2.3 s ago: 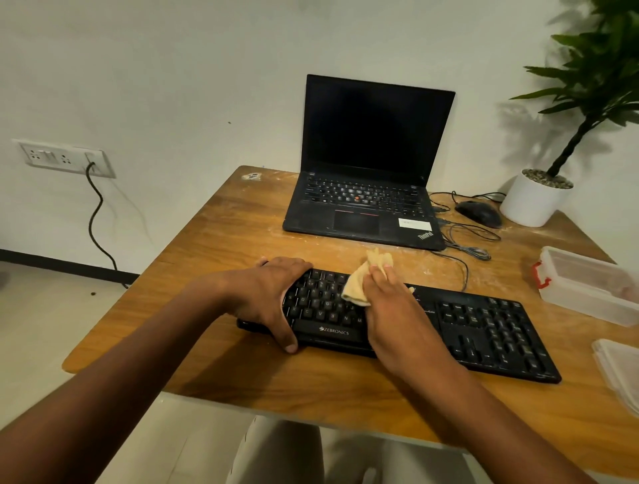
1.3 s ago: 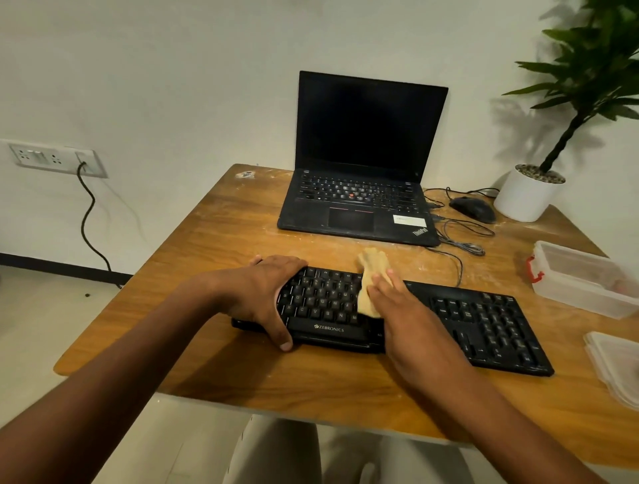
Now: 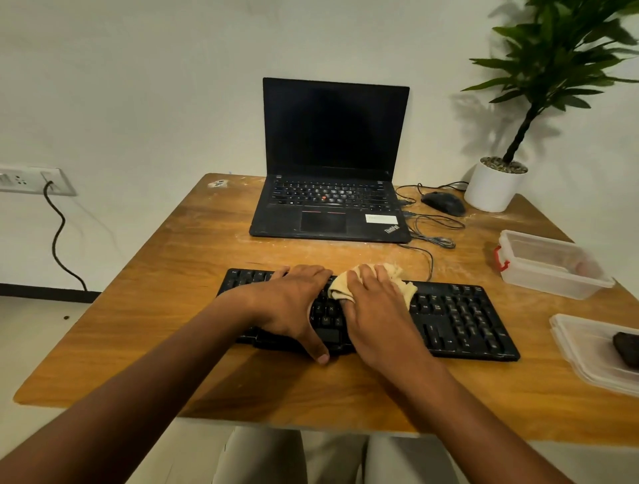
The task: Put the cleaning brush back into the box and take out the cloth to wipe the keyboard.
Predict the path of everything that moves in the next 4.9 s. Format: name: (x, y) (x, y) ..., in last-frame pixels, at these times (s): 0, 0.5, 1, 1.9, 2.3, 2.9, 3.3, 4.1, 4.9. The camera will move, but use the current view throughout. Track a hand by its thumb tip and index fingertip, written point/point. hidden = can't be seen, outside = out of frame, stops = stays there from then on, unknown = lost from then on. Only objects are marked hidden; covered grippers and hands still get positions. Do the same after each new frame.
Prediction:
pale yellow cloth: (371, 282) (380, 283) (376, 280) (373, 310) (356, 305) (383, 320) (381, 301) (403, 282) (440, 276)
left hand: (329, 356)/(335, 264) (327, 357)/(334, 264) (327, 356)/(333, 265) (326, 357)/(332, 264) (327, 359)/(335, 266) (326, 355)/(332, 264) (326, 356)/(332, 264) (389, 358)/(388, 268) (385, 360)/(390, 273)
right hand: (345, 293)/(350, 263) (373, 289)/(373, 254) (400, 294)/(378, 253) (391, 340)/(354, 293) (359, 331)/(333, 287) (408, 391)/(368, 323) (391, 339)/(360, 285) (424, 290)/(400, 256) (460, 302)/(430, 271)

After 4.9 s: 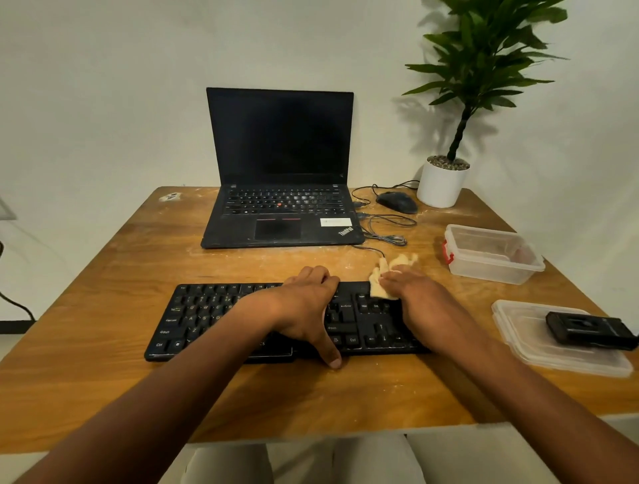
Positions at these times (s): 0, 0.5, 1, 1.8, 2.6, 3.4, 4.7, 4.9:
pale yellow cloth: (389, 274) (376, 271) (376, 292) (381, 291) (388, 304) (412, 267) (427, 300) (423, 295)
right hand: (409, 298)/(380, 270) (396, 287)/(364, 261) (390, 322)/(357, 295) (394, 368)/(356, 333) (399, 385)/(364, 344) (414, 251)/(407, 242) (411, 322)/(400, 287) (404, 308)/(396, 276)

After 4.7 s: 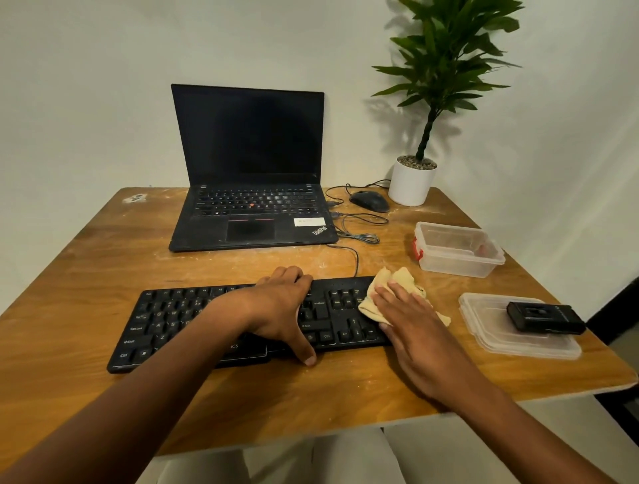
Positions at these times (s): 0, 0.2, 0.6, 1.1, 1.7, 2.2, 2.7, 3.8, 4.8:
pale yellow cloth: (397, 295) (394, 291) (392, 284) (389, 287) (406, 311) (404, 299) (402, 276) (389, 307) (397, 317)
right hand: (383, 318)/(373, 284) (376, 305)/(368, 274) (390, 305)/(384, 275) (379, 308)/(372, 273) (404, 346)/(392, 306) (398, 324)/(391, 287) (397, 296)/(397, 268) (371, 332)/(361, 293) (397, 349)/(382, 307)

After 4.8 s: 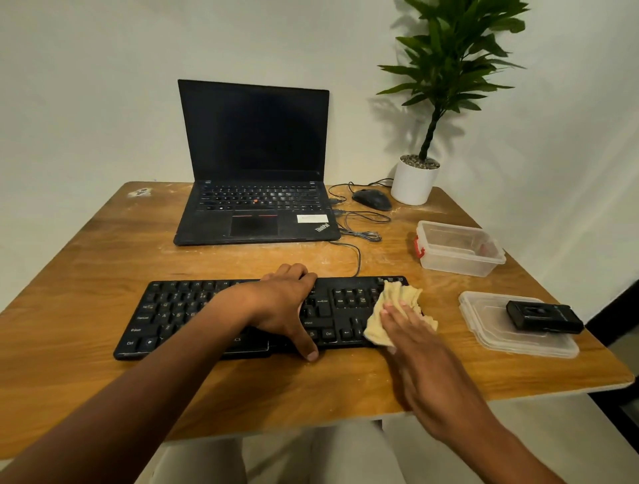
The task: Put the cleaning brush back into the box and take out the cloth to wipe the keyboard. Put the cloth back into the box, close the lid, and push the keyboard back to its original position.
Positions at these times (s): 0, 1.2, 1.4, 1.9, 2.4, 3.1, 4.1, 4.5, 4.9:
pale yellow cloth: (397, 312) (376, 319) (409, 291) (398, 312) (450, 266) (471, 229) (477, 206) (488, 196) (490, 220)
left hand: (314, 357)/(318, 270) (313, 355)/(318, 270) (314, 356)/(319, 270) (314, 355)/(317, 269) (420, 266)/(403, 245) (445, 231)/(445, 232) (471, 199)/(460, 193) (436, 145)/(460, 181) (474, 231)/(481, 212)
right hand: (397, 344)/(383, 302) (379, 352)/(352, 328) (429, 258)/(407, 264) (401, 334)/(379, 317) (472, 238)/(453, 234) (489, 209)/(475, 196) (498, 199)/(489, 188) (514, 195)/(522, 191) (519, 201)/(505, 198)

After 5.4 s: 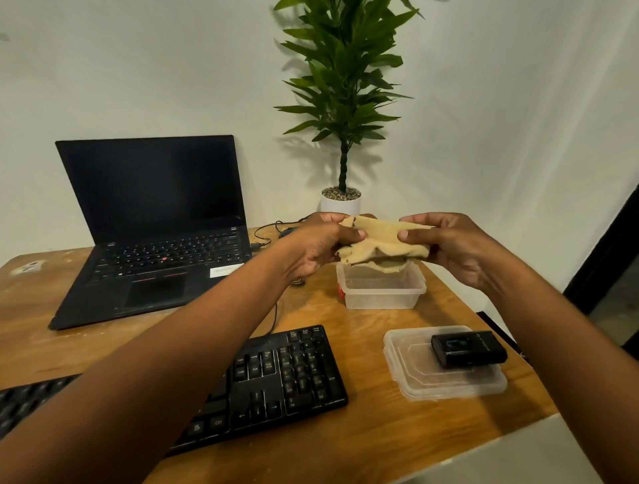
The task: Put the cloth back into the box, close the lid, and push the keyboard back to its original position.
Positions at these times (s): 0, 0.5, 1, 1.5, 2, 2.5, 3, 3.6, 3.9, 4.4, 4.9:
pale yellow cloth: (384, 242) (385, 237) (382, 252) (375, 272) (371, 280) (373, 281) (384, 285) stops
black cleaning brush: (468, 349) (468, 349) (468, 349) (468, 349) (468, 349) (468, 349) (468, 349) (469, 352) (467, 349) (425, 313) (378, 254)
left hand: (363, 241)/(367, 230) (356, 210)/(353, 219) (370, 241)/(362, 235) (367, 260)/(364, 251) (361, 269)/(356, 251) (363, 268)/(358, 252) (384, 291)/(380, 257) (441, 363)/(434, 306) (450, 366)/(438, 326) (404, 326)/(399, 297) (360, 266)/(356, 247)
right hand: (401, 239)/(399, 226) (398, 235)/(393, 212) (398, 245)/(394, 237) (387, 270)/(393, 262) (388, 272)/(390, 260) (393, 274)/(391, 259) (434, 305)/(433, 275) (480, 370)/(463, 315) (480, 368)/(463, 326) (435, 333)/(423, 294) (391, 272)/(383, 243)

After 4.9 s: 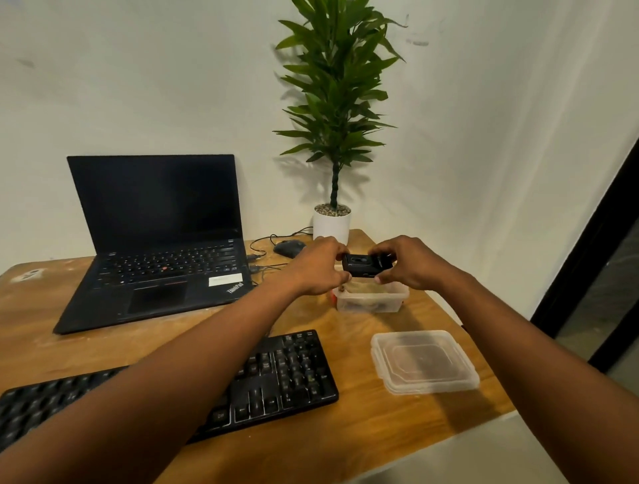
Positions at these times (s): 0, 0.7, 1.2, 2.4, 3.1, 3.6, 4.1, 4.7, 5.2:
black cleaning brush: (366, 264) (362, 284) stops
clear plastic lid: (423, 361) (423, 361) (423, 361) (423, 359) (387, 308) (368, 265) (367, 278) stops
left hand: (350, 275)/(347, 258) (348, 288)/(346, 273) (348, 289)/(346, 269) (407, 397)/(394, 340) (367, 336)/(359, 280) (352, 286)/(343, 240) (350, 295)/(345, 256) stops
right hand: (377, 281)/(371, 255) (378, 291)/(366, 278) (378, 291)/(366, 268) (451, 392)/(426, 325) (410, 338)/(396, 279) (388, 288)/(379, 244) (387, 298)/(378, 257) (391, 272)/(392, 276) (401, 271)/(406, 273)

